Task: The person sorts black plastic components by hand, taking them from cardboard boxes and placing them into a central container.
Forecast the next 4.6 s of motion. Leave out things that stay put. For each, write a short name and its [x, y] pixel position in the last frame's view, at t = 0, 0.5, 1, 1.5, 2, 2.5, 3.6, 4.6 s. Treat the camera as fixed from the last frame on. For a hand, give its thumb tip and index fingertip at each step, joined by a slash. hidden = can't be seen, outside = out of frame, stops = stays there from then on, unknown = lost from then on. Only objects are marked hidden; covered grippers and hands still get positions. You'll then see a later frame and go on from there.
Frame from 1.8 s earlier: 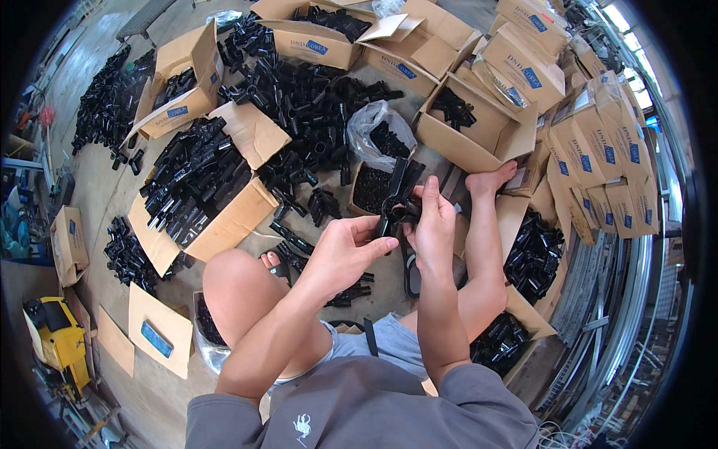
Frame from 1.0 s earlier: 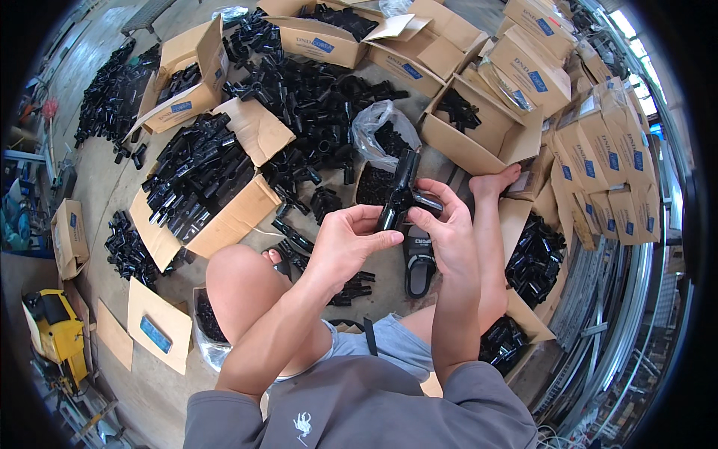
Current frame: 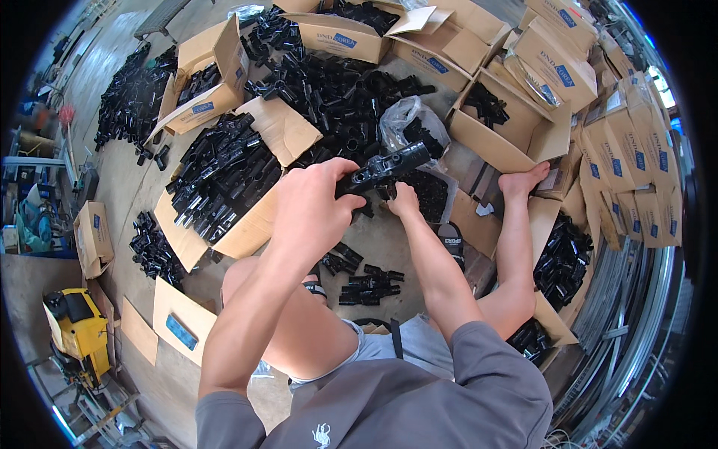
black multi-way pipe joint assembly: [380, 169] [391, 168] [401, 182] [394, 185] [398, 182] [377, 193] [315, 180] [337, 173]
left hand: [355, 199]/[349, 167] [359, 198]/[356, 168] [371, 208]/[369, 177] [364, 208]/[363, 178] [374, 204]/[370, 177] [373, 206]/[368, 175] [301, 210]/[316, 199] [325, 208]/[326, 197]
right hand: [393, 198]/[391, 192] [438, 192]/[438, 191] [481, 212]/[480, 211] [490, 207]/[493, 209] [474, 182]/[475, 178] [390, 190]/[393, 186] [427, 203]/[428, 200] [430, 178]/[430, 174]

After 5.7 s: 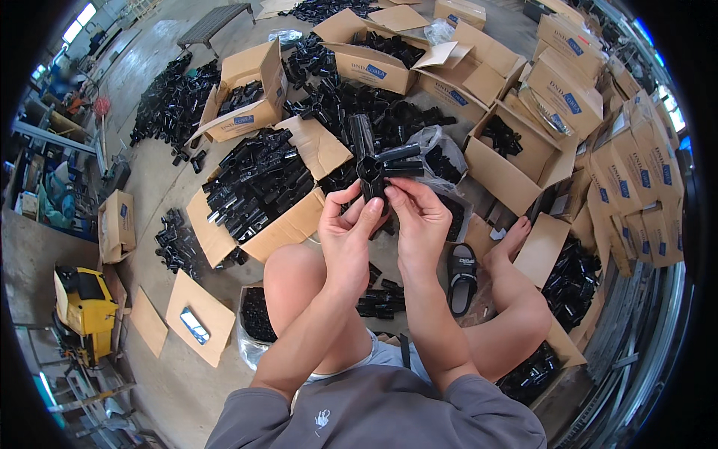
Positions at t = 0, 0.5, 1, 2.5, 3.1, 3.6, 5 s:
black multi-way pipe joint assembly: [371, 166] [355, 176] [345, 177] [403, 168] [411, 155] [417, 158] [411, 206]
left hand: [373, 201]/[360, 186] [381, 206]/[371, 193] [382, 208]/[369, 192] [393, 204]/[384, 188] [394, 201]/[385, 185] [392, 200]/[382, 185] [397, 230]/[374, 196]
right hand: [391, 189]/[394, 178] [398, 199]/[400, 188] [405, 200]/[406, 191] [408, 197]/[405, 188] [412, 191]/[407, 184] [410, 188]/[403, 183] [439, 201]/[433, 200]

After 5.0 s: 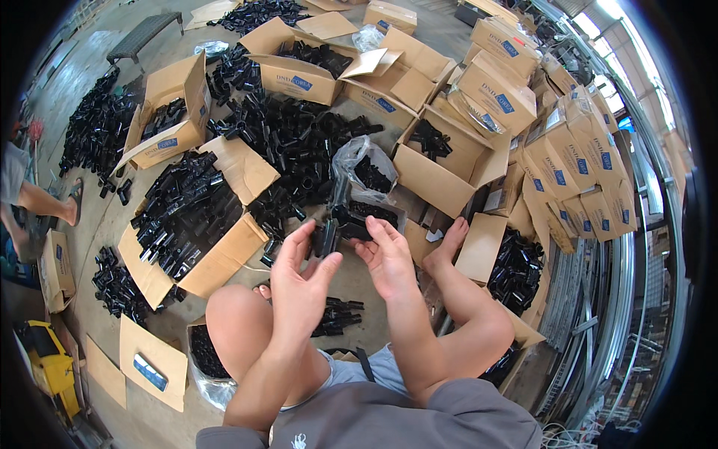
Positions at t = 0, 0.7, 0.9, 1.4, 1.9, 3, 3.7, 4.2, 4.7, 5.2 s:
black multi-way pipe joint assembly: [341, 217] [440, 145] stops
black pipe joint half: hidden hidden hidden [308, 288] [289, 235] [366, 294] [351, 282] [373, 291] [369, 294] [377, 293]
black pipe joint half: hidden hidden [341, 310] [338, 298] [346, 298] [445, 376] [444, 368] [457, 377] [446, 377] [443, 410]
left hand: [337, 258]/[307, 223] [297, 291]/[289, 267] [304, 270]/[303, 259] [301, 286]/[301, 277] [308, 247]/[299, 233] [375, 299]/[381, 292] [370, 298]/[371, 282] [389, 305]/[393, 295] [386, 306]/[388, 297] [399, 309]/[401, 294]
right hand: [374, 218]/[367, 217] [396, 230]/[390, 231] [378, 252]/[376, 254] [348, 307]/[346, 299] [352, 302]/[353, 297] [400, 286]/[397, 279] [399, 278]/[397, 274] [403, 282]/[406, 276] [402, 279]/[401, 274] [415, 289]/[414, 279]

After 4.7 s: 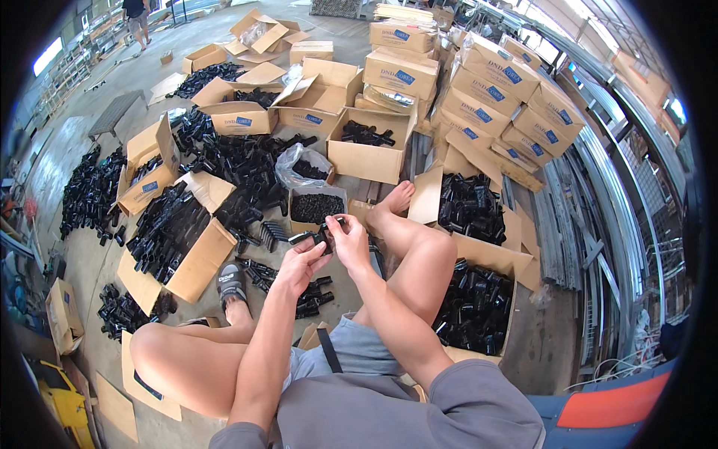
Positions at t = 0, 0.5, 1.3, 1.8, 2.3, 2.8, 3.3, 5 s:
black pipe joint half: [304, 237] [307, 230] [264, 264] [274, 271] [260, 258] [277, 234] [268, 253] [294, 247]
black pipe joint half: [331, 228] [316, 237] [270, 239] [285, 228] [266, 205] [283, 157] [274, 197] [292, 203]
left hand: [322, 244]/[324, 239] [328, 239]/[330, 230] [289, 269]/[288, 261] [292, 275]/[290, 272] [278, 260]/[279, 254] [291, 244]/[293, 231] [296, 263]/[294, 250] [290, 250]/[298, 249]
right hand: [329, 218]/[334, 222] [335, 216]/[337, 213] [342, 223]/[337, 224] [312, 217]/[313, 213] [303, 204]/[306, 202] [304, 223]/[306, 219] [303, 250]/[303, 244] [303, 248]/[303, 249]

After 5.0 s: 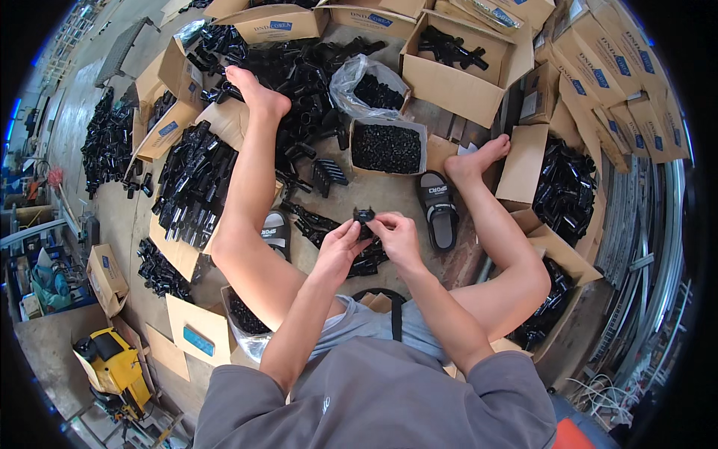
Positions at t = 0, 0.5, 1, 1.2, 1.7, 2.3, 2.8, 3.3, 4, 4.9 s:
black pipe joint half: [359, 218] [319, 217] [333, 207] [349, 203] [353, 206] [350, 210] [348, 209] [348, 209] [358, 212] [356, 208]
black pipe joint half: [368, 216] [337, 207] [356, 194] [377, 192] [388, 202] [388, 205] [386, 205] [385, 207] [394, 211] [394, 204]
left hand: [353, 223]/[363, 218] [325, 223]/[331, 215] [346, 219]/[347, 209] [359, 220]/[356, 209] [369, 228]/[361, 214] [370, 231]/[362, 214] [370, 230]/[361, 213] [377, 231]/[373, 220] stops
right hand: [370, 219]/[370, 217] [391, 162]/[390, 156] [380, 199]/[378, 194] [375, 209]/[375, 199] [386, 218]/[385, 209] [387, 222]/[389, 216] stops

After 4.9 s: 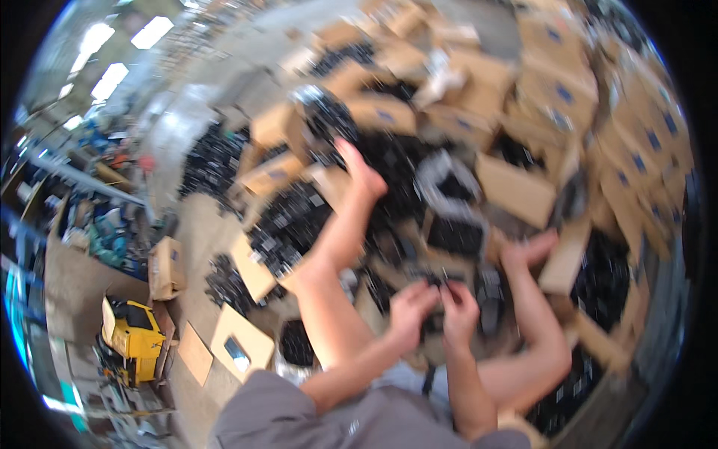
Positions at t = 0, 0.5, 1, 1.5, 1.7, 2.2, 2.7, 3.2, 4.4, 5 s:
black pipe joint half: [423, 276] [426, 281] [422, 279] [439, 282] [446, 284] [441, 284] [434, 283] [432, 284] [406, 280] [383, 269]
black pipe joint half: [451, 278] [455, 287] [449, 285] [462, 285] [469, 289] [464, 288] [458, 287] [457, 290] [436, 290] [437, 305]
left hand: [433, 294]/[433, 285] [438, 300]/[436, 288] [435, 298]/[431, 286] [448, 300]/[451, 290] [454, 302]/[456, 292] [446, 300]/[449, 289] [440, 300]/[442, 289] [440, 303]/[441, 292] [410, 283]/[418, 277] [388, 276]/[391, 264]
right hand: [444, 294]/[445, 289] [446, 297]/[448, 289] [443, 295]/[443, 289] [455, 294]/[455, 291] [462, 297]/[461, 292] [460, 298]/[461, 295] [451, 298]/[453, 296] [449, 300]/[451, 297] [434, 292]/[436, 290] [446, 316]/[448, 305]

